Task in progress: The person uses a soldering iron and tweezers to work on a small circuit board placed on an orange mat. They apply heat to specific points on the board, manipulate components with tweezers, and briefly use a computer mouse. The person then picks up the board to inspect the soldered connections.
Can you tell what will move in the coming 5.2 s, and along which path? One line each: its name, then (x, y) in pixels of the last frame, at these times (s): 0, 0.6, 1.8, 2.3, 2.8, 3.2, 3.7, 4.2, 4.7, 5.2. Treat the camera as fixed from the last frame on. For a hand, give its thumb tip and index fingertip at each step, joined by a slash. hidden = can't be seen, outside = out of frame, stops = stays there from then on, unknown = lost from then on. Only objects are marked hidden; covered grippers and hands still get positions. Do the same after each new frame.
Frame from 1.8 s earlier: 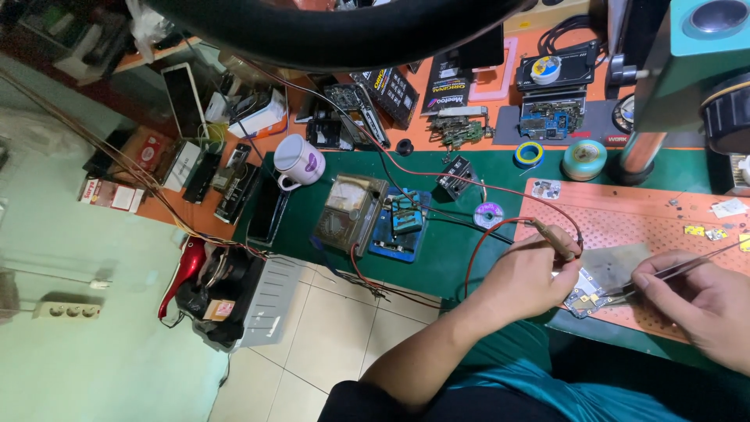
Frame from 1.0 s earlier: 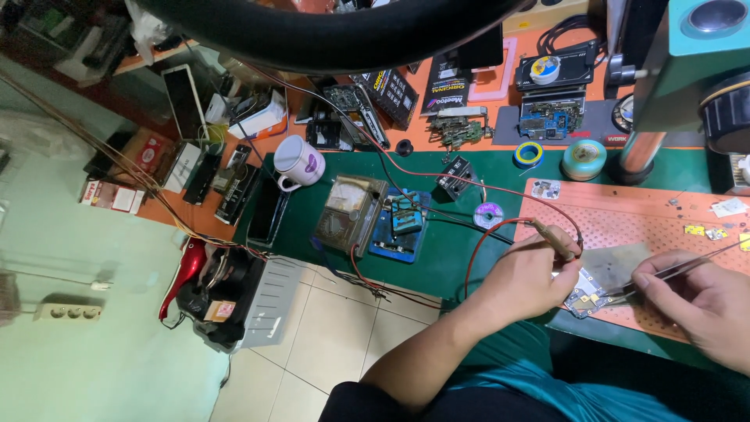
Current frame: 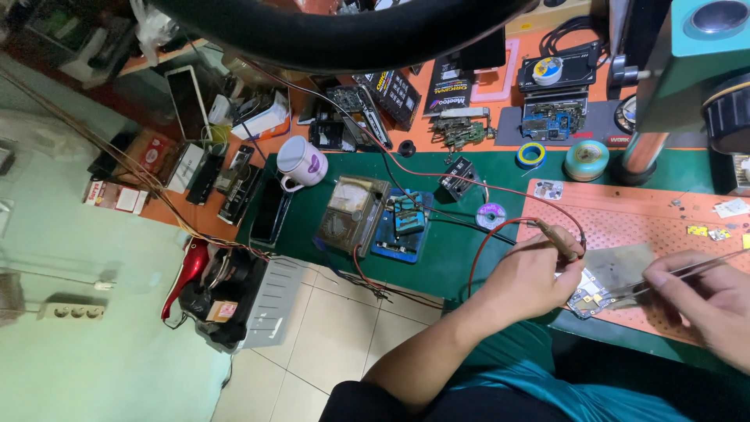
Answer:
long metal tweezers: (687, 272) (700, 276) (699, 279) (697, 280) (696, 280) (695, 280) (694, 277) (699, 276) (700, 275) (732, 276)
brown pen-shaped probe with red cord: (557, 239) (556, 240) (556, 241) (557, 241) (558, 240) (557, 240) (554, 239) (554, 238) (555, 237) (531, 233)
red lead with clip: (445, 176) (443, 177) (443, 178) (444, 178) (444, 177) (446, 176) (488, 176) (489, 175) (493, 176) (469, 177)
left hand: (576, 265)/(573, 261) (577, 267)/(571, 266) (577, 268)/(573, 264) (575, 268)/(572, 262) (577, 268)/(571, 264) (576, 266)/(571, 265) (587, 260)/(583, 251) (587, 258)/(582, 250) (589, 260)/(584, 250) (581, 253)/(572, 244)
right hand: (654, 276)/(649, 281) (687, 269)/(674, 275) (683, 272)/(671, 279) (682, 273)/(670, 278) (681, 272)/(668, 278) (679, 269)/(667, 283) (675, 268)/(671, 272) (676, 270)/(671, 273) (673, 268)/(668, 273) (711, 266)/(685, 283)

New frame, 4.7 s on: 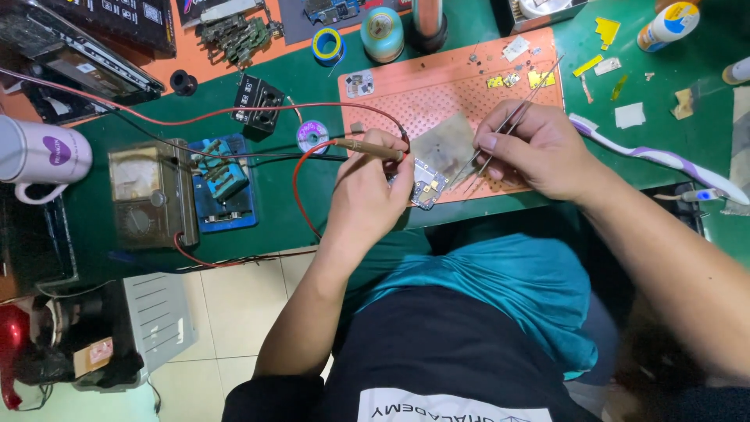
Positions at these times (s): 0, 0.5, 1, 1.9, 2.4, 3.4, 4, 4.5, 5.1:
small phone circuit board: (425, 185) (425, 185) (425, 185) (425, 185) (425, 185) (411, 178) (409, 216) (424, 255) (408, 304)
long metal tweezers: (504, 132) (526, 123) (428, 215) (372, 258) (377, 252) (476, 146) stops
brown pen-shaped probe with red cord: (369, 148) (340, 156) (350, 280) (308, 329) (299, 338) hidden hidden hidden hidden
red lead with clip: (217, 113) (170, 132) (65, 245) (96, 222) (97, 216) (53, 240) (53, 240) hidden hidden
black lead with clip: (258, 157) (258, 157) (258, 157) (258, 157) (258, 157) (258, 157) (211, 233) (152, 254) (176, 279)
left hand: (408, 160)/(402, 151) (395, 159)/(384, 152) (398, 268)/(399, 262) (345, 312)/(336, 308) (337, 333)/(325, 326) (281, 338)/(257, 349) (365, 231)/(366, 210) (339, 282)/(343, 277) (410, 317)/(408, 306)
right hand: (479, 138)/(477, 145) (506, 126)/(491, 151) (399, 249)/(394, 244) (346, 290)/(357, 284) (345, 283)/(354, 274) (414, 203)/(434, 171) (416, 248)/(430, 215) (435, 296)/(471, 251) (439, 320)/(437, 313)

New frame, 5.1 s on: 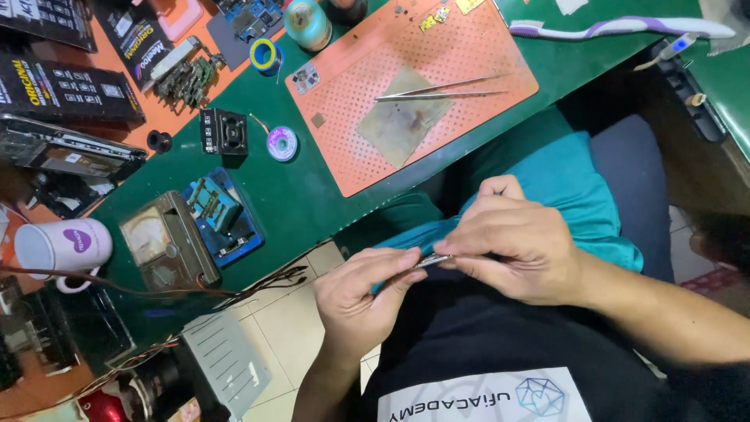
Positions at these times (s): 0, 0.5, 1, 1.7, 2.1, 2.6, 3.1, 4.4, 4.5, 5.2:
small phone circuit board: (422, 263) (434, 286) (433, 276) (400, 241) (389, 229) (389, 217) (384, 219) (398, 166) stops
small metal shield cover: hidden (447, 291) (444, 280) (418, 250) (404, 236) (406, 221) (438, 195) (450, 133) stops
left hand: (422, 270)/(414, 259) (415, 301)/(411, 305) (415, 288)/(413, 287) (389, 269)/(367, 194) (395, 245)/(365, 197) (405, 234)/(364, 191) (383, 242)/(355, 193) (394, 193)/(363, 150) stops
right hand: (446, 261)/(441, 255) (469, 290)/(454, 283) (465, 282)/(450, 270) (439, 258)/(430, 244) (427, 251)/(415, 239) (422, 230)/(422, 224) (456, 180)/(449, 179) (457, 156)/(462, 134) (456, 154)/(460, 134) (448, 154)/(452, 134)

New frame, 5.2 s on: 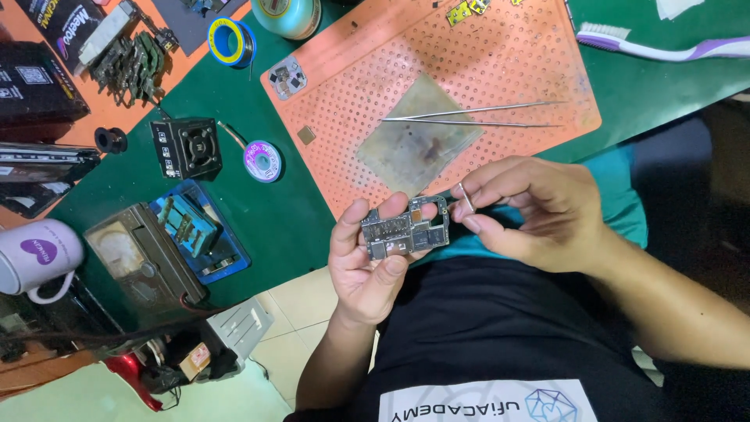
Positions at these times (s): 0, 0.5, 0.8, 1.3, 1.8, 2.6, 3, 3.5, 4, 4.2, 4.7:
small phone circuit board: (405, 230) (404, 235) (405, 239) (413, 245) (406, 255) (402, 274) (414, 288) (378, 280) (486, 227) (721, 287) outside
long metal tweezers: (471, 117) (471, 117) (471, 117) (471, 117) (471, 117) (471, 117) (471, 117) (486, 105) outside stops
small metal shield cover: (466, 197) (467, 240) (453, 254) (429, 259) (423, 262) (426, 270) (439, 284) hidden hidden hidden hidden
left hand: (397, 263)/(362, 210) (394, 268)/(361, 219) (394, 274)/(359, 220) (408, 279)/(375, 230) (418, 283)/(377, 238) (429, 281)/(375, 226) (439, 293)/(379, 230) (409, 285)/(342, 238) (493, 242)/(457, 180) (710, 294)/outside outside
right hand: (467, 225)/(475, 203) (474, 256)/(487, 237) (460, 273)/(469, 258) (447, 271)/(439, 264) (462, 270)/(437, 264) (443, 290)/(446, 278) (466, 308)/(463, 297) (615, 113)/(581, 118) outside outside outside

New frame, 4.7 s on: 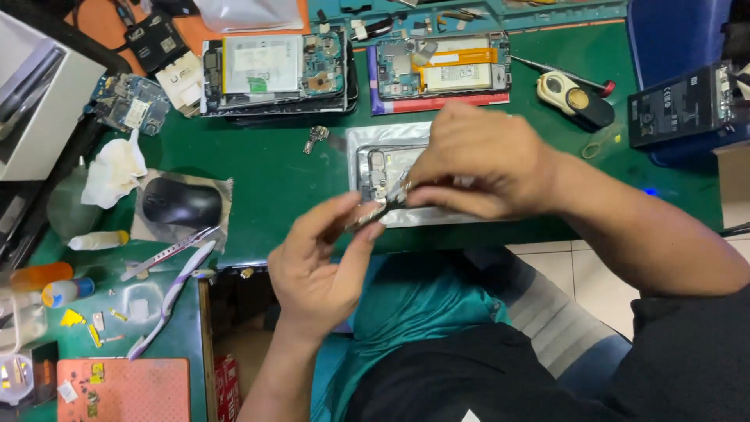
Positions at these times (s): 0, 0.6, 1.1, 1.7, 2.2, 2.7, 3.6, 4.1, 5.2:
small phone circuit board: (377, 211) (469, 1) (462, 30) (458, 39) (455, 41) (454, 39) (454, 40) (467, 48) (469, 52)
small metal shield cover: hidden (488, 17) (483, 37) (477, 47) (476, 48) (473, 46) (474, 46) hidden hidden
left hand: (376, 230)/(353, 196) (454, 18)/outside (451, 70)/outside (446, 76)/outside (445, 79)/outside (445, 77)/outside (444, 76)/(429, 2) (442, 82)/(422, 81) (451, 106)/(436, 34)
right hand: (406, 205)/(408, 193) (516, 7)/outside (491, 64)/outside (476, 76)/outside (476, 79)/outside (475, 78)/outside (471, 77)/outside (516, 15)/(502, 69) outside/(495, 54)

